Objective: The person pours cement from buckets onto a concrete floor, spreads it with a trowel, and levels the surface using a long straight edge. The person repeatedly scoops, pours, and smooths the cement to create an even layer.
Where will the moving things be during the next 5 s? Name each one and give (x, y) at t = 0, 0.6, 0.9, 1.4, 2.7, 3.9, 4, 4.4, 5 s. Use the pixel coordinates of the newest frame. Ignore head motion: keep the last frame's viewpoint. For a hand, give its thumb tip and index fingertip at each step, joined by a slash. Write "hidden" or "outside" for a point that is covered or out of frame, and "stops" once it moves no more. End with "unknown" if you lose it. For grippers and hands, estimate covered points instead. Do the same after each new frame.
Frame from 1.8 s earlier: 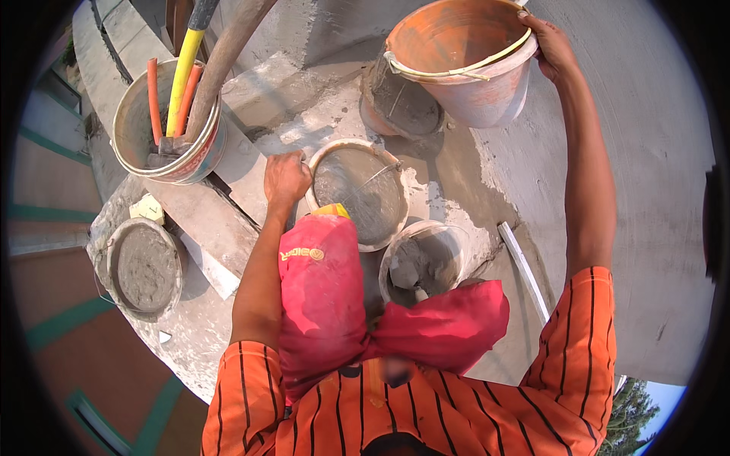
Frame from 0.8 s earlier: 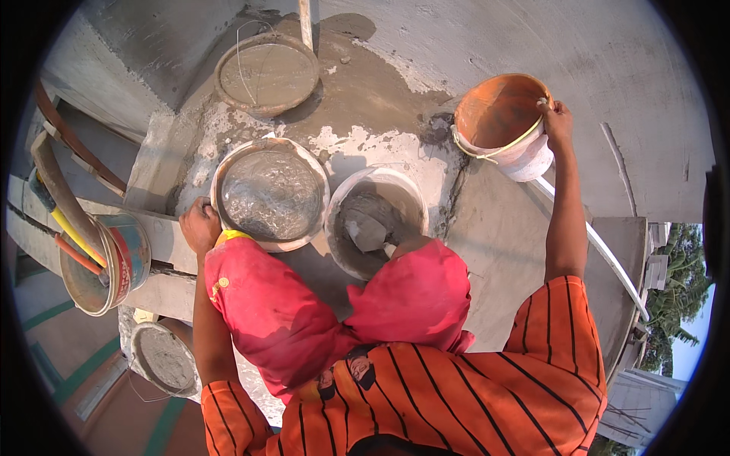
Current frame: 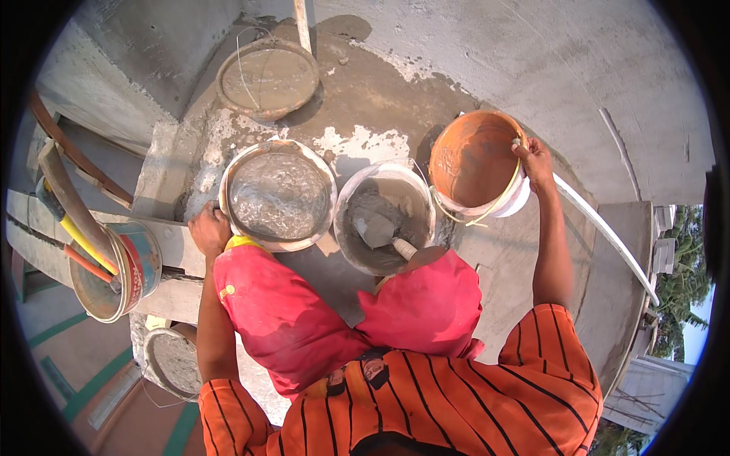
orange bucket with yellow handle: (480, 165) (518, 189) (521, 241) (513, 255) (520, 257) stops
cement-stained orange bucket: (384, 219) (384, 219) (384, 219) (384, 219) (384, 219) (397, 204) (399, 201) (406, 192) (400, 179)
trowel with pale handle: (386, 235) (386, 235) (386, 235) (386, 235) (386, 235) (469, 254) (462, 255) (485, 243) (485, 243)
long white straight edge: (586, 210) (586, 210) (586, 210) (586, 210) (533, 188) (546, 218) stops
left hand: (216, 211)/(214, 207) (208, 215)/(208, 204) (203, 211)/(205, 201) (218, 222)/(210, 213) (318, 211)/(323, 199) (374, 238)/(372, 230) (378, 232)/(376, 224) (391, 213)/(390, 209) (345, 203)/(349, 198)
right hand: (515, 146)/(522, 148) (545, 219)/(547, 210) (526, 269)/(525, 264) (544, 245)/(560, 239) (477, 208)/(473, 192) (461, 294)/(466, 280) (456, 293)/(463, 279) (423, 146)/(425, 139) (418, 193)/(426, 188)

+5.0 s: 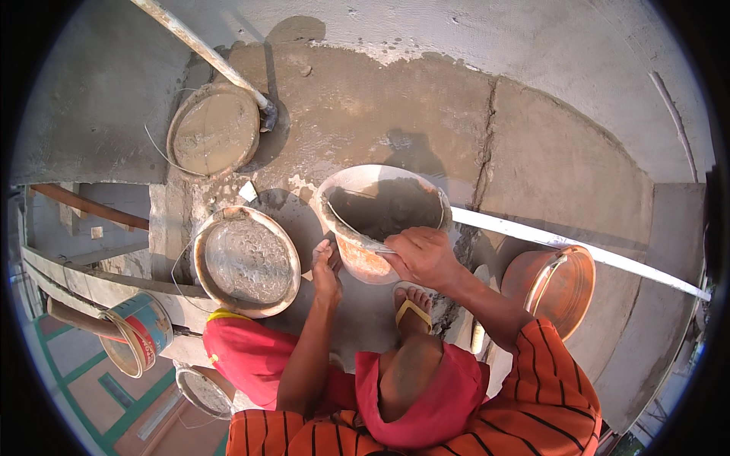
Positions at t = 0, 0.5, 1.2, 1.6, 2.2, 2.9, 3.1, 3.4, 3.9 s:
cement-stained orange bucket: (382, 219) (380, 78) (425, 46) (390, 70) (358, 81) (360, 68) (326, 110) (358, 228) (376, 278)
cement-stained orange bucket: (248, 261) (248, 261) (248, 261) (248, 261) (248, 261) (248, 261) (248, 261) (246, 264) (268, 237)
left hand: (330, 247)/(336, 238) (306, 121)/(303, 92) (429, 31)/outside (340, 43)/(338, 41) (331, 48)/(320, 41) (327, 122)/(307, 108) (217, 198)/(204, 180) (181, 275)/(191, 276) (204, 210)/(204, 232)
right hand: (388, 253)/(396, 249) (473, 92)/(485, 101) (454, 93)/(453, 98) (418, 97)/(421, 103) (397, 92)/(398, 99) (405, 86)/(405, 95) (369, 133)/(380, 135) (377, 276)/(381, 269) (372, 324)/(366, 306)

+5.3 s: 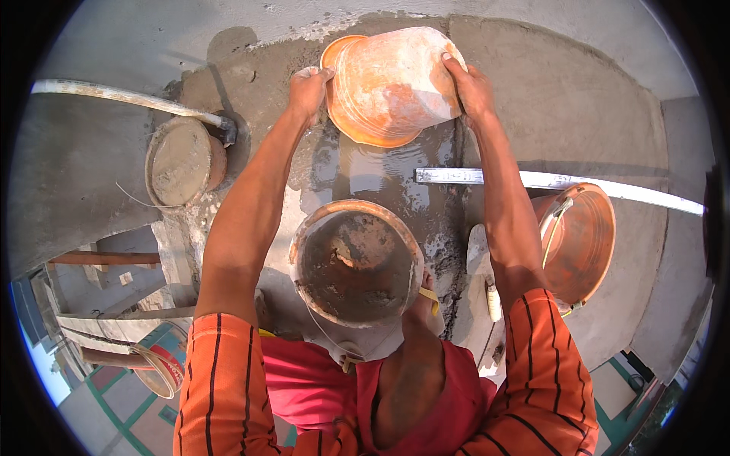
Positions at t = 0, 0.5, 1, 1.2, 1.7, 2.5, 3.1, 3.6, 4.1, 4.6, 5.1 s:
cement-stained orange bucket: (391, 87) (349, 4) (302, 145) (333, 282) (335, 274) (330, 299) (338, 330) (335, 334) stops
cement-stained orange bucket: (184, 162) (184, 162) (184, 162) (184, 162) (184, 162) (184, 162) (184, 162) (185, 162) (221, 200) (331, 215) (308, 154)
small white tile shard: (227, 208) (227, 208) (227, 208) (227, 208) (227, 208) (233, 206) (346, 172) stops
left hand: (329, 63)/(332, 69) outside (172, 96)/(177, 90) (267, 374)/(242, 357) (313, 393)/(336, 353) (244, 207)/(225, 200) (284, 185)/(261, 159) (139, 170)/(154, 174) (165, 180)/(179, 196) (149, 202)/(174, 243) (241, 140)/(247, 143)

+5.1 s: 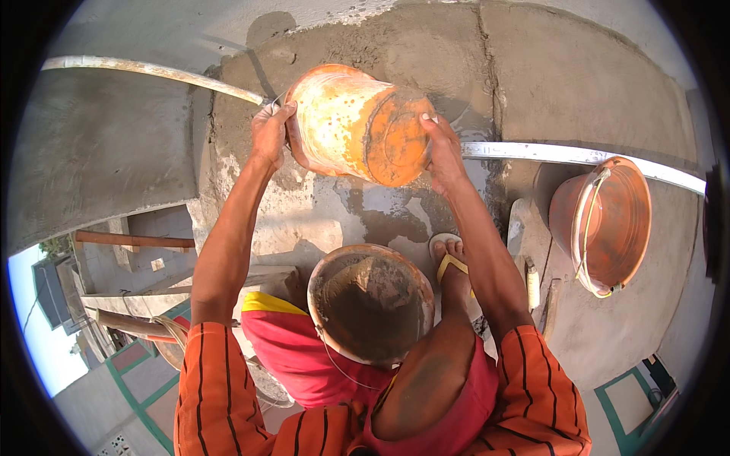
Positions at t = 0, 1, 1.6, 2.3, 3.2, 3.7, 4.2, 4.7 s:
cement-stained orange bucket: hidden hidden hidden hidden (75, 232) (237, 170) (187, 168) (207, 197)
cement-stained orange bucket: (371, 304) (371, 304) hidden hidden (145, 239) (248, 204) (197, 176) (197, 187)
cement-stained orange bucket: (357, 125) (256, 97) (333, 281) (413, 261) (144, 263) (240, 214) (177, 188) (184, 207)
left hand: (293, 103)/(298, 107) (235, 123)/(245, 120) (273, 364)/(249, 366) (316, 359)/(287, 320) (119, 252)/(105, 268) (260, 217)/(251, 202) (184, 192)/(182, 187) (187, 233)/(175, 227)
right hand: (429, 114)/(421, 115) (215, 62)/(224, 24) (465, 209)/(424, 204) (450, 240)/(440, 222) (116, 158)/(74, 138) (294, 197)/(284, 195) (256, 195)/(249, 189) (268, 194)/(258, 186)

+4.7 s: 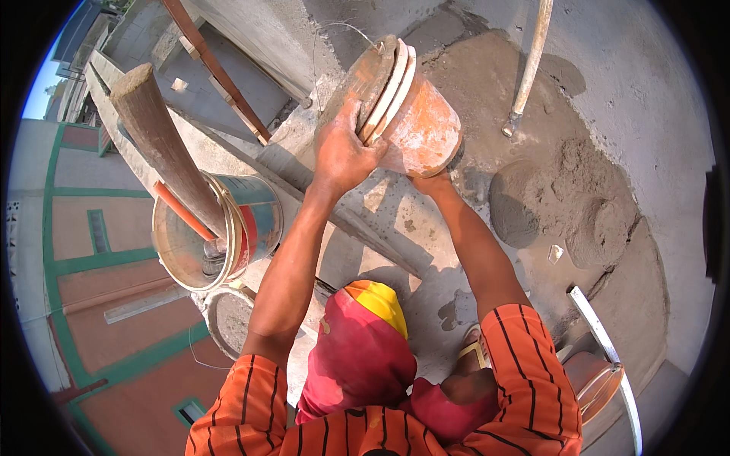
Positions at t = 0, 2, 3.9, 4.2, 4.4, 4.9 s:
cement-stained orange bucket: (363, 93) (403, 179) stops
whitish cement-stained bucket: (232, 321) (272, 414) (591, 133) (660, 106) (575, 118) (598, 94)
left hand: (383, 139)/(369, 113) (213, 408)/(211, 428) (558, 98)/(555, 105) (599, 53)/(603, 59) (543, 103)/(548, 107) unknown
right hand: (418, 167)/(416, 150) outside/(517, 454) (665, 147)/(648, 125) unknown

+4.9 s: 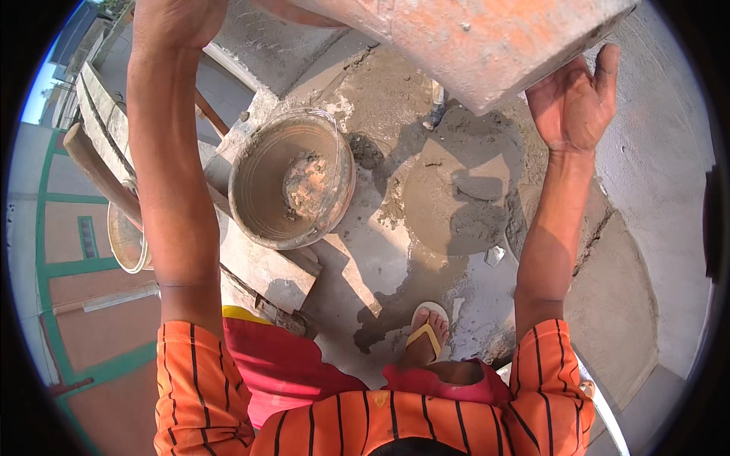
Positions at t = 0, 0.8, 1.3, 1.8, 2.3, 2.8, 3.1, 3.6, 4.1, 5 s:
whitish cement-stained bucket: (479, 40) (270, 185) (276, 172) (278, 168) (291, 170) (287, 165) (286, 164) (289, 153) (285, 150) (264, 156)
trowel with pale handle: (491, 392) (491, 392) (493, 388) (517, 257) (520, 156) (482, 223) (482, 236) (525, 219) (505, 263) (548, 225)
left hand: outside (226, 251)/(206, 250) (216, 146)/(210, 112) (239, 114)/(253, 119) (245, 119)/(257, 120) (246, 113)/(263, 123) (239, 117)/(257, 125) (231, 120)/(250, 124) (228, 125)/(242, 126) (218, 129)/(236, 135)
right hand: (610, 51)/(553, 12) (480, 335)/(487, 322) (464, 413)/(482, 415) (512, 316)/(526, 305) (530, 186)/(538, 182) (481, 231)/(486, 242) (493, 276)/(508, 267) (530, 227)/(537, 246) (514, 276)/(518, 284) (557, 250)/(567, 250)

